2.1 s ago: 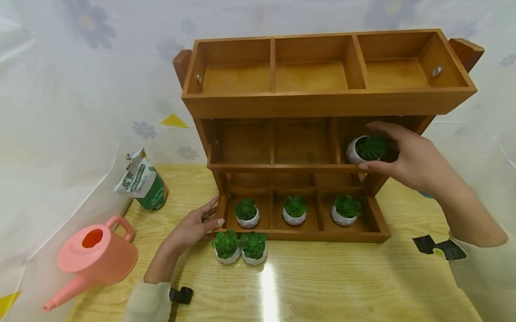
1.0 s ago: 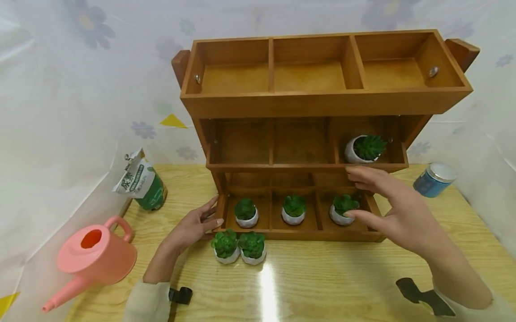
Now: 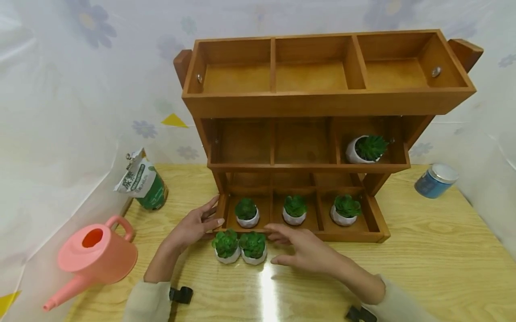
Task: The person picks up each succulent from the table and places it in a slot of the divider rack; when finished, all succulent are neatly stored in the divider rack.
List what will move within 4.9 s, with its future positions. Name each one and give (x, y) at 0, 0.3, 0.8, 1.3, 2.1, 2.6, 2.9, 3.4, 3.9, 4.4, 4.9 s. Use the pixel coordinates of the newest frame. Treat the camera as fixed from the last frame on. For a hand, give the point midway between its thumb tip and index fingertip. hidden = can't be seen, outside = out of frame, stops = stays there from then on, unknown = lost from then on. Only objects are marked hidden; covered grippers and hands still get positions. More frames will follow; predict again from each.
green succulent in white pot: (253, 248) (253, 248) (253, 250) (253, 251) (254, 254) (260, 248) (270, 236) (283, 218) (304, 185) (317, 155) (311, 143)
right hand: (268, 244) (261, 243) (261, 247) (257, 250) (253, 254) (259, 248) (268, 238) (282, 220) (307, 186) (322, 157) (316, 143)

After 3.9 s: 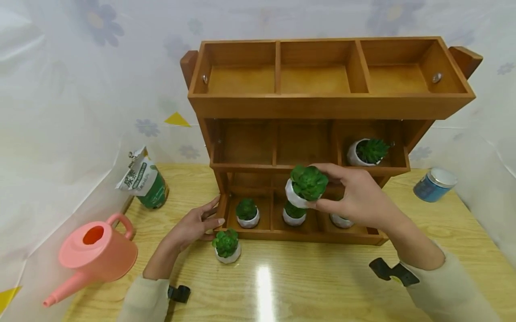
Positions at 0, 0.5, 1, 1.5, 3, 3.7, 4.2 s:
green succulent in white pot: (306, 186) (319, 156) (313, 145) (306, 148) stops
right hand: (309, 187) (324, 158) (318, 145) (311, 147) (322, 174) (276, 228) (249, 240)

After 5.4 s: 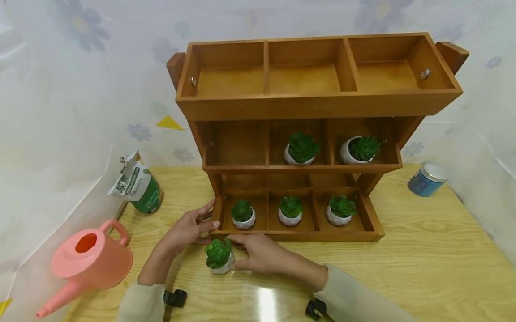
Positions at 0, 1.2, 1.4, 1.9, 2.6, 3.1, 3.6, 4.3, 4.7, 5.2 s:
green succulent in white pot: (219, 256) (223, 257) (226, 256) (235, 245) (245, 215) (245, 192) (244, 167) (240, 143) (237, 146) (235, 148)
right hand: (228, 251) (223, 259) (226, 259) (235, 248) (247, 217) (248, 194) (247, 169) (243, 143) (240, 147) (237, 150)

